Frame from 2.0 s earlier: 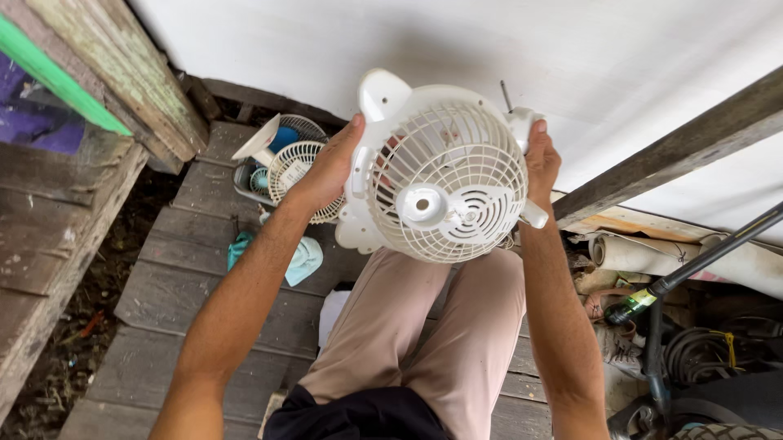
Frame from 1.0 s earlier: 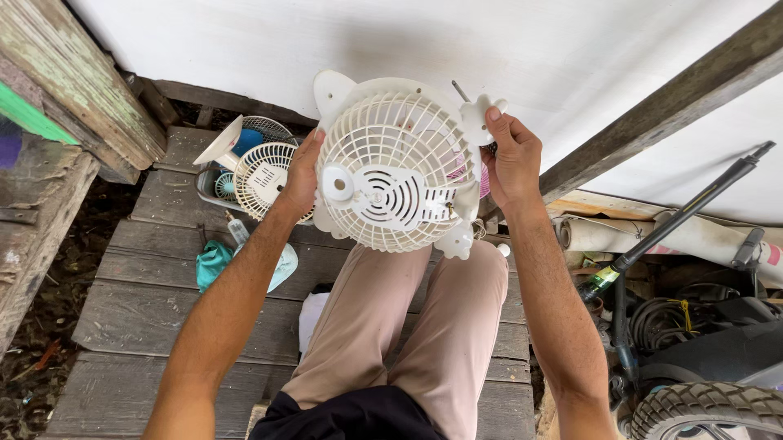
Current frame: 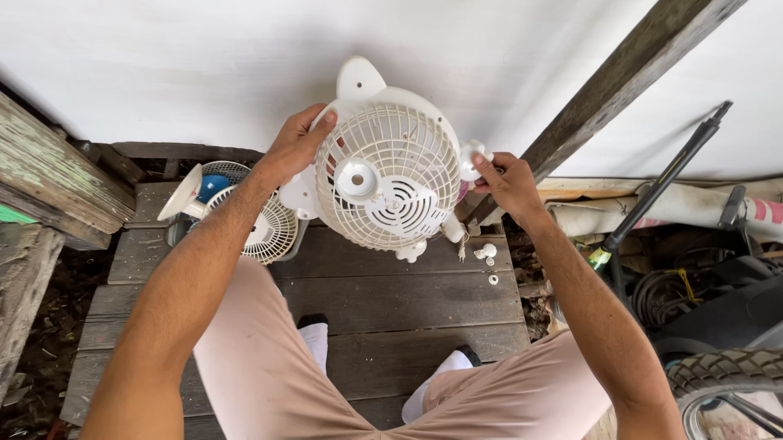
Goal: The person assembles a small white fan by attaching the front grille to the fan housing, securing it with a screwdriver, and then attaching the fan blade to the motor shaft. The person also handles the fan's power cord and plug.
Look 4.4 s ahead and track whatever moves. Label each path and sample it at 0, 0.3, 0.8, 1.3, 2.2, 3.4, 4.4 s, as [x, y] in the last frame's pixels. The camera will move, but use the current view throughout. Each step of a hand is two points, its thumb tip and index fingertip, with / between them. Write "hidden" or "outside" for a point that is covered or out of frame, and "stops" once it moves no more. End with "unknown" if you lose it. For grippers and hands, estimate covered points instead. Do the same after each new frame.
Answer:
white animal-shaped fan housing with grille: [383, 169] [375, 200] [362, 230] [355, 239] [352, 247] [358, 236] [367, 236]
red-handled screwdriver: [489, 174] [478, 206] [459, 220] [438, 225] [425, 227] [425, 239] [425, 239]
left hand: [332, 113]/[345, 116] [347, 146]/[351, 151] [341, 186]/[344, 196] [338, 200]/[339, 208] [329, 211]/[324, 214] [388, 264]/[392, 252] [367, 231]/[355, 204]
right hand: [477, 158]/[475, 169] [459, 209]/[468, 215] [461, 231]/[458, 228] [450, 244]/[449, 240] [427, 255]/[431, 237] [398, 264]/[384, 264] [356, 218]/[357, 225]

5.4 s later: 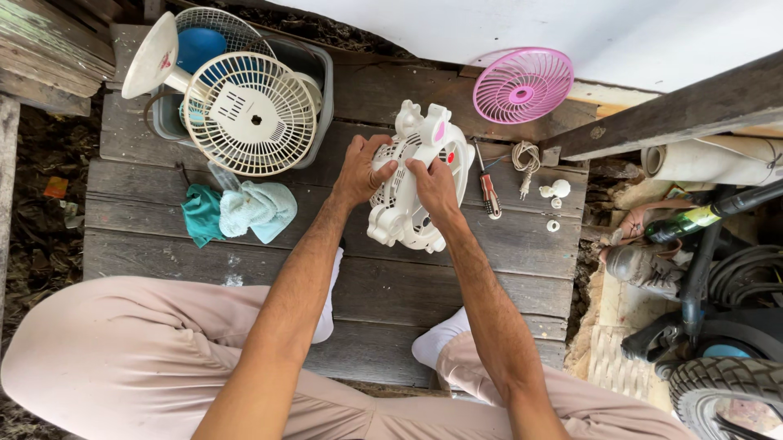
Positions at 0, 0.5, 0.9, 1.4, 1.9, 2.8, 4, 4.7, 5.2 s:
white animal-shaped fan housing with grille: [416, 181] [443, 185] [461, 187] [461, 177] [441, 177] [461, 161] [472, 218] [411, 204] [400, 204]
left hand: [396, 165]/[389, 142] [442, 183]/[420, 156] [469, 205]/[441, 164] [475, 189]/[444, 152] [459, 166]/[424, 144] [517, 148]/[486, 125] [494, 169]/[481, 150] [434, 184]/[436, 141] [424, 171]/[423, 129]
right hand: [408, 160]/[404, 162] [447, 182]/[448, 184] [471, 199]/[477, 191] [478, 191]/[470, 174] [463, 167]/[467, 167] [494, 200]/[508, 178] [534, 185]/[521, 185] [453, 146]/[446, 167] [446, 141]/[437, 160]

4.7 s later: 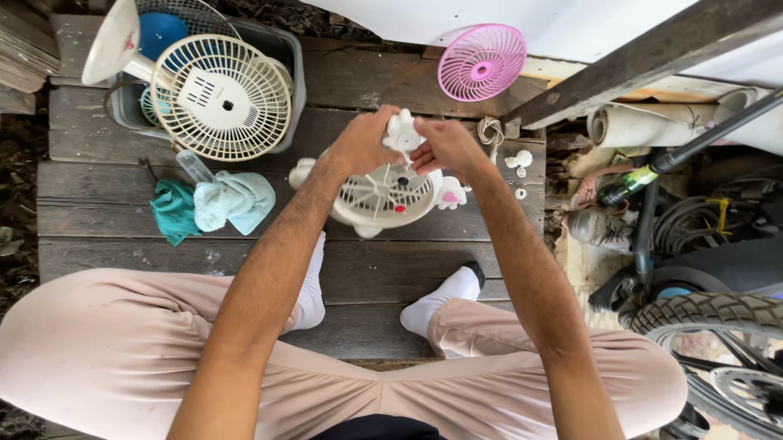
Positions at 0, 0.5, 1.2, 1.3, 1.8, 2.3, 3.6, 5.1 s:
white animal-shaped fan housing with grille: [382, 183] [370, 186] [378, 190] [377, 193] [374, 168] [398, 170] [382, 183] [366, 177]
red-handled screwdriver: hidden [445, 128] [445, 128] [445, 128] [445, 128] [445, 128] [445, 128] [463, 86]
left hand: [402, 161]/[401, 118] [391, 151]/[385, 109] [385, 164]/[387, 115] [385, 166]/[386, 123] [399, 160]/[398, 101] [442, 209]/[429, 139] [443, 174]/[403, 139] [406, 158]/[401, 150]
right hand: [418, 122]/[412, 144] [409, 120]/[401, 140] [388, 134]/[407, 116] [378, 135]/[400, 114] [408, 128]/[416, 96] [455, 141]/[456, 106] [436, 145]/[429, 151] [449, 172]/[460, 153]

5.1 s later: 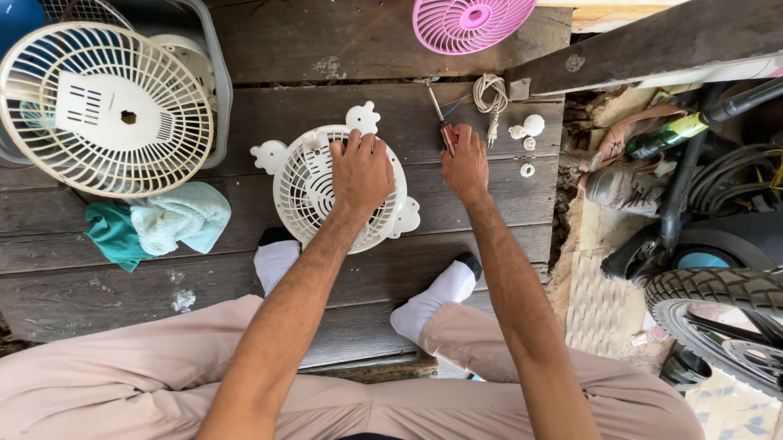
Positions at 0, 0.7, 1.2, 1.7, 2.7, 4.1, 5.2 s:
red-handled screwdriver: [445, 127] [420, 158] [373, 148] [328, 139] hidden hidden [250, 140]
left hand: [387, 157]/[379, 146] [384, 151]/[377, 144] [382, 151]/[375, 138] [377, 157]/[368, 140] [376, 162]/[366, 143] [373, 160]/[365, 148] [375, 165]/[365, 153]
right hand: [444, 156]/[456, 131] [437, 167]/[434, 158] [396, 155]/[410, 153] [403, 156]/[411, 173] [407, 164]/[413, 180] [405, 184]/[414, 197] [388, 174]/[404, 148]

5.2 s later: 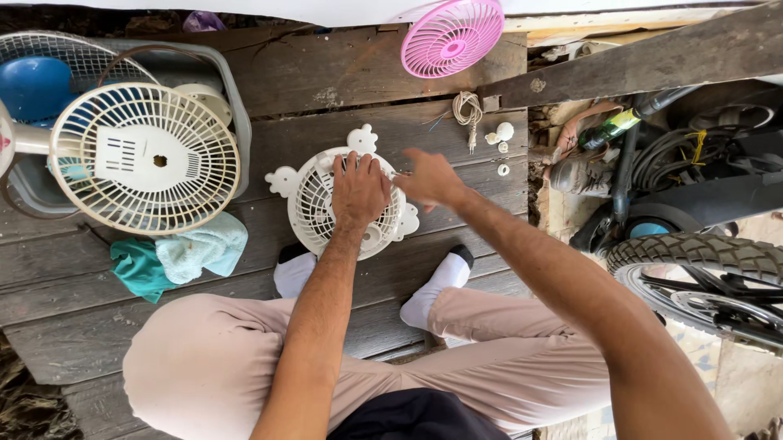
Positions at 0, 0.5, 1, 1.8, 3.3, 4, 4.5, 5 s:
red-handled screwdriver: [399, 175] hidden hidden hidden hidden hidden hidden [414, 172]
right hand: [400, 181]/[410, 157] [404, 179]/[415, 179] [420, 185]/[430, 185] [421, 190]/[419, 189] [420, 179]/[423, 174] [415, 180]/[422, 179] [409, 184]/[392, 170] [424, 184]/[433, 182]

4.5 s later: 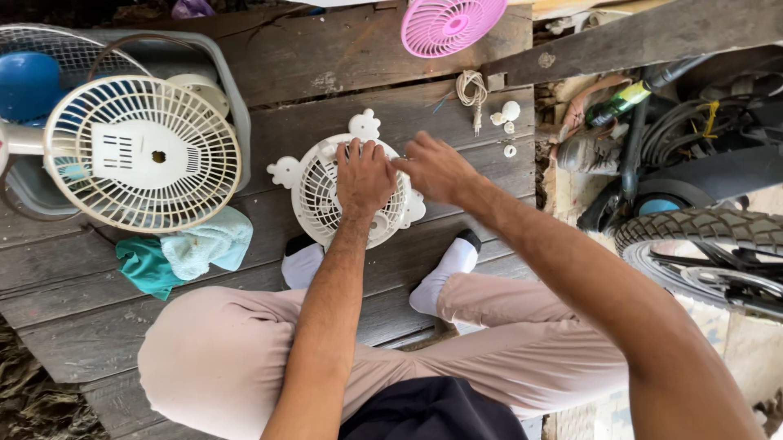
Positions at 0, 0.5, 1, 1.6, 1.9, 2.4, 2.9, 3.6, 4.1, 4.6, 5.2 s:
right hand: [410, 173]/[392, 160] [425, 173]/[434, 171] [411, 178]/[400, 159] [426, 164]/[412, 154] [422, 174]/[442, 142] [401, 180]/[411, 139] [408, 173]/[421, 138] [424, 167]/[400, 147] [404, 175]/[411, 140] [405, 168]/[413, 146] [410, 168]/[391, 145]

